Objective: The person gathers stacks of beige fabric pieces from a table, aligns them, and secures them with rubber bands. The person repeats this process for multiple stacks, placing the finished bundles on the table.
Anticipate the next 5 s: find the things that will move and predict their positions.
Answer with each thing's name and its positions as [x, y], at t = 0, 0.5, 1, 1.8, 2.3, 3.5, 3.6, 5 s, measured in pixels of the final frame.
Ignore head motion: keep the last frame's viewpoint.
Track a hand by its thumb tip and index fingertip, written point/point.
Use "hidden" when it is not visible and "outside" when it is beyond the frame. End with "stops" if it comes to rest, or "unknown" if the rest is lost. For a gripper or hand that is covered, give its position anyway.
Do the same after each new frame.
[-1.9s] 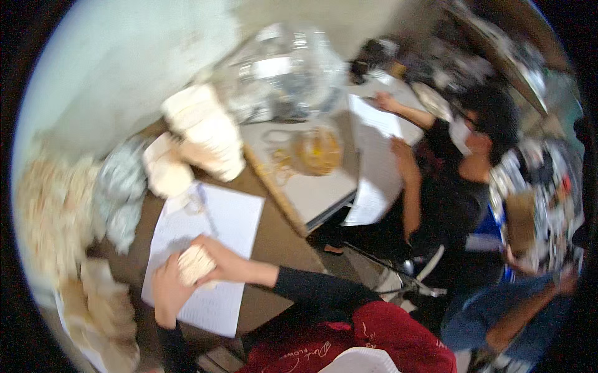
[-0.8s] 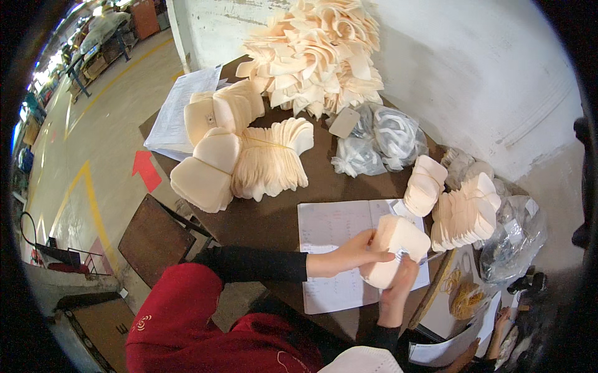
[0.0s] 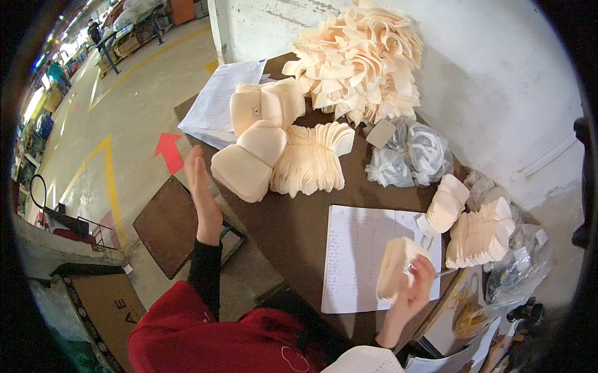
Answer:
banded bundle of beige fabric pieces: [248, 161] [303, 190] [317, 196] [333, 224] [328, 219] [304, 191] stops
thick stack of beige fabric pieces: hidden hidden hidden [362, 252] [326, 287] [446, 257] [444, 251] [426, 223]
left hand: [210, 161]/[215, 152] [300, 223]/[291, 193] [297, 189]/[296, 180] [320, 238]/[335, 217] [307, 216]/[318, 202] [421, 300]/[442, 266] [422, 294]/[441, 261] [412, 232]/[419, 221]
right hand: [400, 276]/[413, 262] [298, 236]/[308, 193] [326, 230]/[330, 206] [349, 266]/[374, 247] [335, 306]/[355, 282] [435, 291]/[462, 275] [434, 284]/[460, 269] [485, 258]/[488, 245]

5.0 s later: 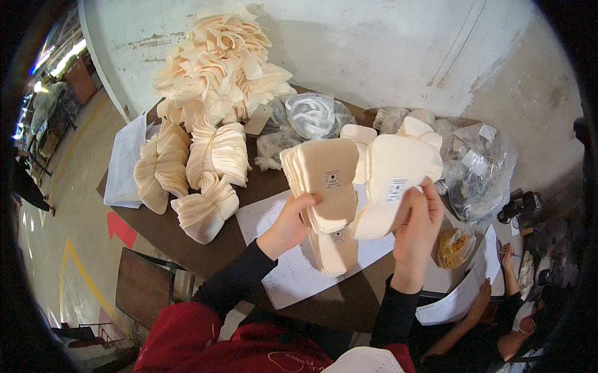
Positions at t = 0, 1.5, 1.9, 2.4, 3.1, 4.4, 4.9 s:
small stack of beige fabric pieces: [335, 252] [335, 252] [331, 237] [339, 238] [330, 260] stops
thick stack of beige fabric pieces: [322, 184] [325, 185] [264, 152] [276, 160] [320, 200] [293, 195] [295, 194]
left hand: [316, 199]/[325, 184] [319, 186]/[312, 165] [242, 147]/[274, 138] [249, 154]/[278, 144] [298, 193]/[318, 181] unknown
right hand: [408, 186]/[405, 170] [341, 195]/[362, 160] [338, 247]/[366, 211] [343, 241]/[361, 216] [344, 193]/[356, 170] [330, 198]/[338, 173] [320, 204]/[325, 186]

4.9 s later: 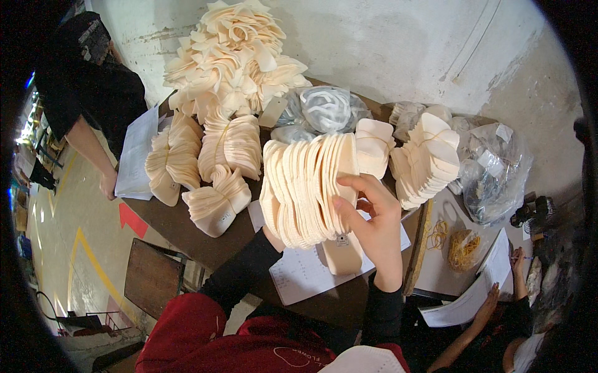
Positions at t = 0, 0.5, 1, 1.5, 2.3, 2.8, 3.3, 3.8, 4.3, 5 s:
thick stack of beige fabric pieces: [309, 189] [313, 192] [315, 192] [316, 190] [316, 190] [316, 188] [316, 187] [314, 185] [315, 182] [311, 176]
right hand: [335, 201]/[340, 182] [348, 197]/[346, 182] [336, 202]/[343, 181] [342, 202]/[341, 188] [329, 209]/[334, 193] [326, 210]/[332, 194] [330, 206]/[329, 194] [322, 207]/[325, 193] [320, 209]/[324, 196] [325, 202]/[330, 191]

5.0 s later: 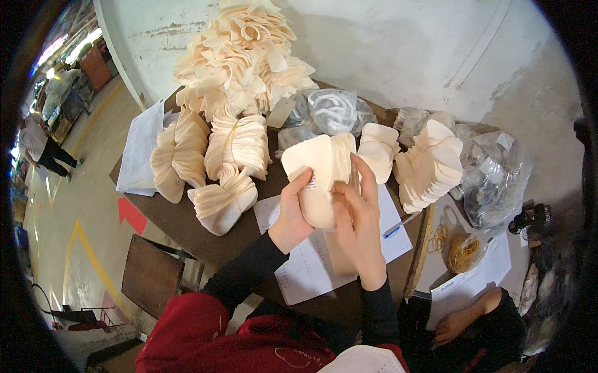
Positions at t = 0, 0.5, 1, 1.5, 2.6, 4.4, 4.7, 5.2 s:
thick stack of beige fabric pieces: [320, 177] [360, 177] [332, 171] [365, 181] [370, 187] [360, 242] [366, 228] [308, 169]
left hand: [305, 168]/[327, 161] [321, 179]/[333, 169] [332, 182]/[318, 157] [362, 229]/[346, 161] [364, 206]/[349, 167] [355, 238]/[364, 217] [361, 232]/[348, 207] [293, 167]/[304, 154]
right hand: [334, 203]/[339, 193] [406, 189]/[411, 168] [368, 238]/[387, 216] [367, 210]/[381, 204] [391, 203]/[416, 182] [410, 271]/[436, 197] [388, 335]/[380, 281] [428, 230]/[431, 225]

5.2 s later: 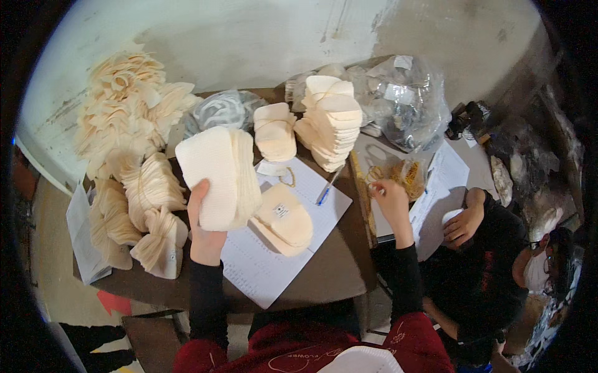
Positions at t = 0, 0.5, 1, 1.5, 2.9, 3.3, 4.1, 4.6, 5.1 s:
thick stack of beige fabric pieces: [220, 178] [227, 184] [257, 197] [276, 207] [294, 208] [290, 209] [266, 177] [274, 150] [281, 121]
yellow rubber band: hidden [376, 192] [376, 179] [343, 216] [291, 185] [289, 184] [274, 177] [279, 146] [284, 110]
left hand: [202, 182]/[214, 165] [210, 186]/[221, 168] [232, 195]/[258, 178] [250, 207]/[278, 192] [287, 227]/[300, 211] [283, 226]/[306, 209] [251, 191]/[241, 161] [232, 189]/[218, 194] [193, 177]/[191, 175]
right hand: [372, 192]/[374, 185] [375, 198]/[377, 195] [383, 174]/[380, 172] [340, 194]/[344, 159] [295, 194]/[312, 153] [311, 188]/[303, 186] [274, 187]/[286, 159] [296, 139]/[286, 133] [304, 109]/[303, 110]

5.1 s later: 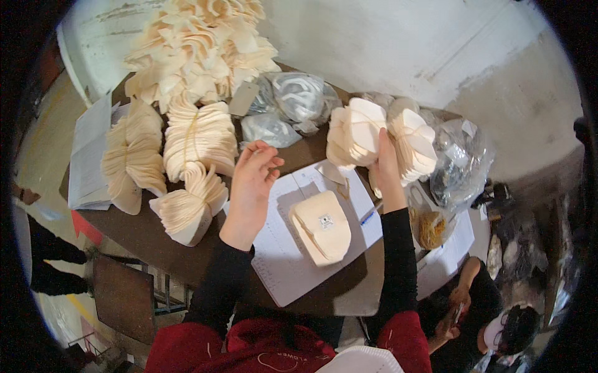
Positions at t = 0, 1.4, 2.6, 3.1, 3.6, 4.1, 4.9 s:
small stack of beige fabric pieces: [320, 228] [320, 228] [338, 223] [325, 242] stops
banded bundle of beige fabric pieces: [189, 205] [189, 205] [189, 205] [189, 205] [218, 222] [217, 234] [239, 266]
left hand: [267, 152]/[262, 148] [274, 157]/[273, 153] [321, 235]/[331, 192] [208, 230]/[148, 220] [232, 246]/[198, 221] [227, 255]/[201, 232] [227, 282]/[236, 261]
right hand: [382, 133]/[375, 131] [369, 186]/[378, 168] [345, 237]/[358, 211] [333, 239]/[342, 216] [257, 237]/[253, 223] [245, 218]/[248, 217] [246, 225]/[237, 222]

